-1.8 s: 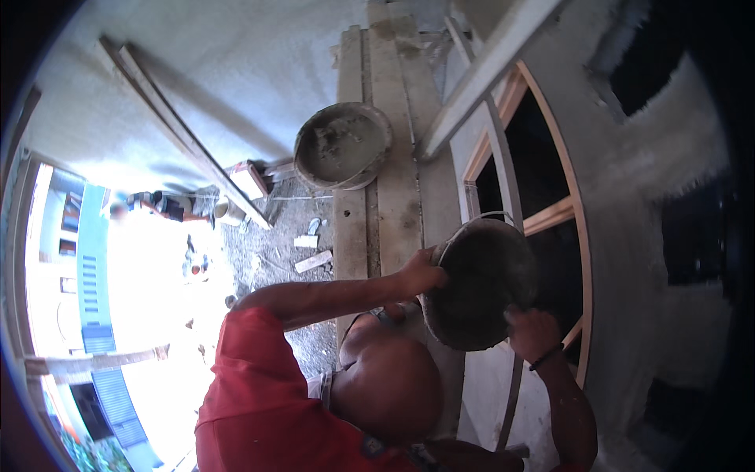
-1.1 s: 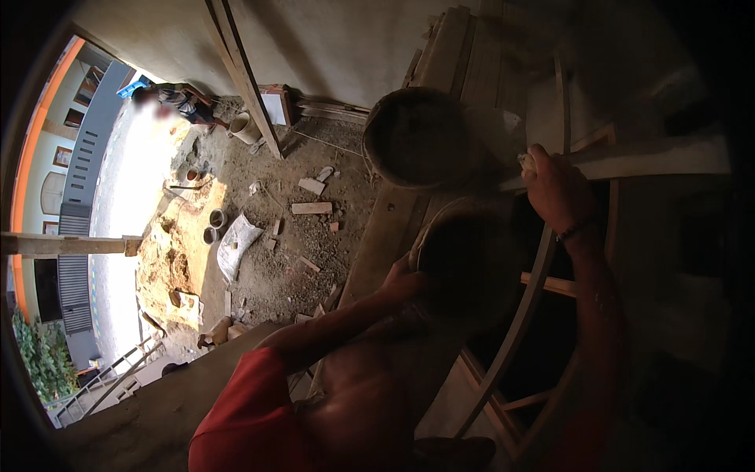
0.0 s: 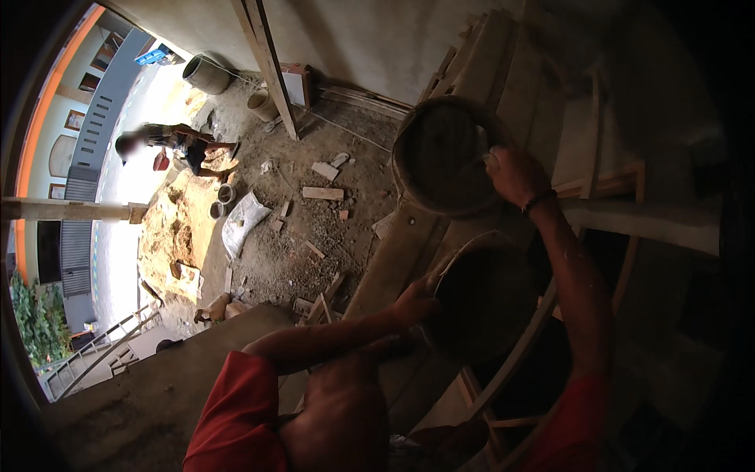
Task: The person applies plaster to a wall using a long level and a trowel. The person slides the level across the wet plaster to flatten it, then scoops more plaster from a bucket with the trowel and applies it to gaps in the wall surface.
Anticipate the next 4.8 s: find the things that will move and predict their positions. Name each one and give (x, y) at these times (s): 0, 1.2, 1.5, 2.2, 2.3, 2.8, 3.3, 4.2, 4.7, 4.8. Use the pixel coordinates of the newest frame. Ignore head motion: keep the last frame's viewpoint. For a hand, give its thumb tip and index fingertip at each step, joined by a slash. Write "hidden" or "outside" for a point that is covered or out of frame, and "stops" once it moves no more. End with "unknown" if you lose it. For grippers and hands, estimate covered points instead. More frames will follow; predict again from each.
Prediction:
pointed trowel with wooden handle: (477, 142) (511, 298) (519, 306) (477, 166) (477, 166) (460, 165) (460, 173) (451, 156) (504, 168) (509, 178)
left hand: (440, 307)/(448, 280) (446, 312)/(454, 314) (447, 309)/(455, 306) (446, 292)/(453, 268) (444, 291)/(450, 267) (447, 293)/(455, 268) (450, 292)/(456, 267) (446, 295)/(451, 271) (443, 301)/(452, 282) (443, 300)/(450, 290)
right hand: (491, 163)/(497, 161) (549, 352)/(550, 332) (535, 346)/(537, 329) (493, 179)/(497, 174) (488, 180)/(491, 179) (470, 173)/(473, 183) (463, 181)/(467, 192) (473, 185)/(470, 187) (535, 225)/(529, 217) (546, 250)/(540, 238)

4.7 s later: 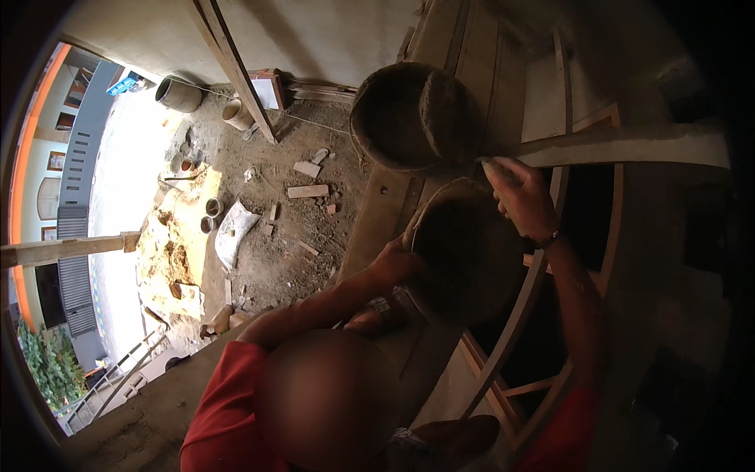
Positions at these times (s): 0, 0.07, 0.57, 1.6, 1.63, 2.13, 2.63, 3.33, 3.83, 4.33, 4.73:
mortar-coated bucket with wire handle: (465, 250) (461, 250) (469, 256) (503, 423) (497, 419) outside (384, 453) (374, 471) outside stops
pointed trowel with wooden handle: (451, 120) (458, 130) (497, 266) hidden hidden outside outside outside outside outside (365, 471)
left hand: (419, 269)/(426, 249) (419, 268)/(425, 257) (424, 277)/(431, 262) (499, 403)/(509, 394) (502, 408)/(510, 399) (468, 462)/(465, 460) (398, 435)/(400, 432) (386, 456)/(389, 457) (385, 465)/(389, 463) stops
right hand: (493, 171)/(488, 166) (511, 194)/(505, 185) (519, 303)/(520, 287) (476, 459)/(478, 455) (474, 461)/(475, 457) outside outside outside outside outside outside

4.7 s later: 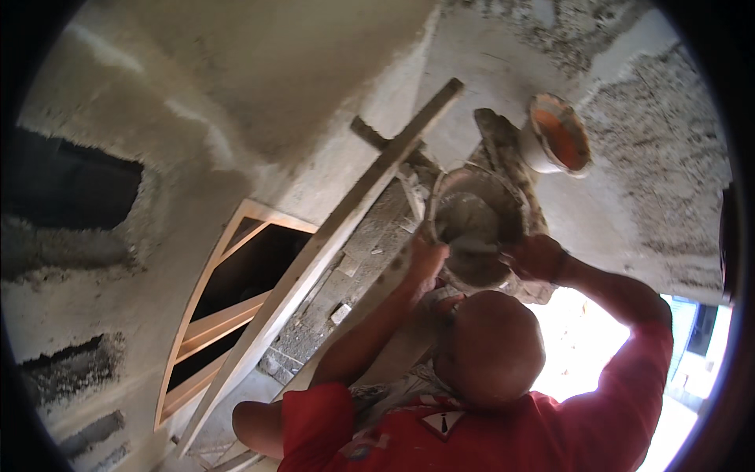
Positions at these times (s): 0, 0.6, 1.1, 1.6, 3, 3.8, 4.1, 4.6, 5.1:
mortar-coated bucket with wire handle: (477, 225) (481, 225) (468, 222) (470, 225) (468, 217) (478, 215) (471, 211) (470, 180) (467, 168)
pointed trowel with wooden handle: (474, 247) (475, 241) (484, 221) (465, 243) (473, 209) (484, 249) (487, 212) hidden hidden
left hand: (447, 248)/(440, 228) (450, 246)/(438, 227) (440, 244)/(436, 228) (441, 244)/(432, 230) (433, 235)/(430, 216) (448, 241)/(438, 224) (444, 239)/(440, 234) (450, 203)/(445, 205) (450, 194)/(444, 195)
right hand: (513, 261)/(505, 250) (501, 261)/(493, 245) (515, 232)/(512, 222) (505, 264)/(500, 250) (508, 217)/(494, 203) (507, 265)/(501, 255) (512, 227)/(513, 219) unknown

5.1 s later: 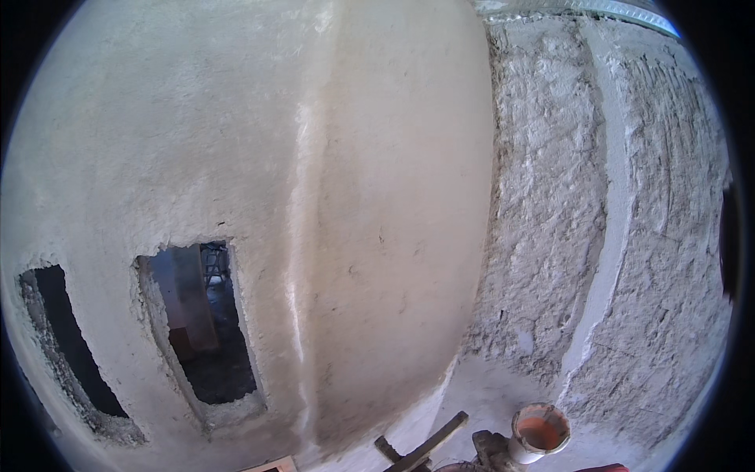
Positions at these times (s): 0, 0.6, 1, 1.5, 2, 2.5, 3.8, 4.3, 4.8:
mortar-coated bucket with wire handle: (458, 468) outside outside outside outside outside outside outside outside

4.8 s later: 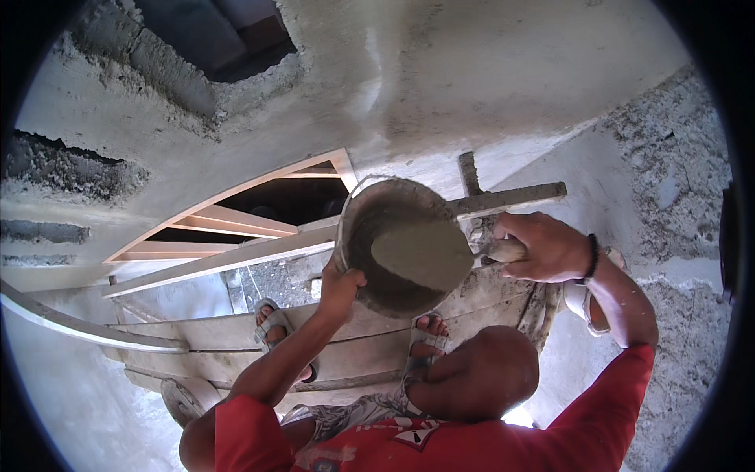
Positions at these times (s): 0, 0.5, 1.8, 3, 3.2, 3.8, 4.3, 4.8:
mortar-coated bucket with wire handle: (399, 247) (385, 269) (384, 267) (416, 245) (398, 249) (422, 251) (485, 247) (464, 238)
pointed trowel with wooden handle: (427, 253) (479, 124) (447, 269) (425, 255) (444, 259) (508, 192) (486, 271) (484, 241)
left hand: (360, 276)/(359, 252) (351, 295)/(350, 273) (348, 300)/(344, 274) (372, 276)/(371, 242) (359, 280)/(358, 246) (387, 277)/(388, 245) (446, 263)/(448, 239) (419, 261)/(421, 236)
right hand: (505, 270)/(501, 238) (545, 147)/(540, 133) (517, 253)/(510, 233) (498, 270)/(489, 246) (549, 266)/(533, 228) (583, 221)/(577, 195) (511, 285)/(511, 273) (540, 272)/(537, 249)

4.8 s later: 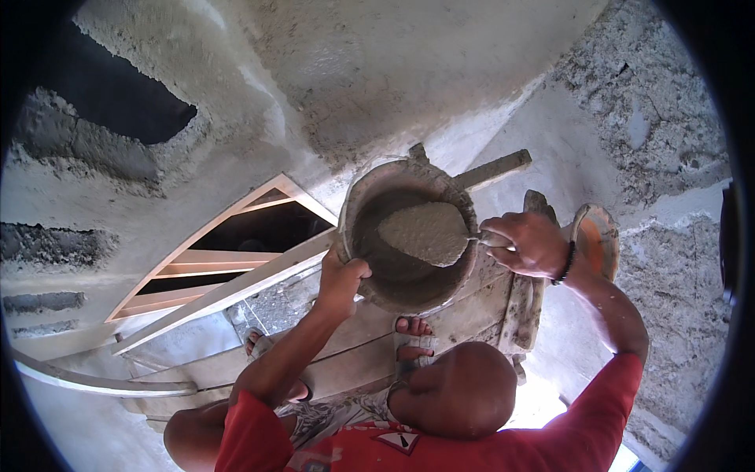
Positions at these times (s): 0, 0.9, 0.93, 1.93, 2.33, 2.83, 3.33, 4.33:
mortar-coated bucket with wire handle: (408, 235) (394, 245) (399, 243) (404, 244) (364, 266) (420, 231) (473, 239) (440, 221)
pointed trowel with wooden handle: (428, 234) (441, 201) (444, 203) (447, 230) (467, 92) (475, 212) (483, 243) (514, 218)
left hand: (366, 268)/(365, 242) (360, 280)/(357, 250) (366, 276)/(363, 246) (358, 280)/(355, 256) (332, 300)/(328, 277) (385, 260)/(384, 233) (435, 254)/(438, 226) (395, 249)/(390, 219)
right hand: (498, 251)/(489, 228) (502, 211)/(499, 198) (498, 213)/(495, 202) (503, 246)/(496, 223) (533, 129)/(533, 121) (524, 229)/(525, 214) (504, 265)/(504, 259) (569, 230)/(569, 214)

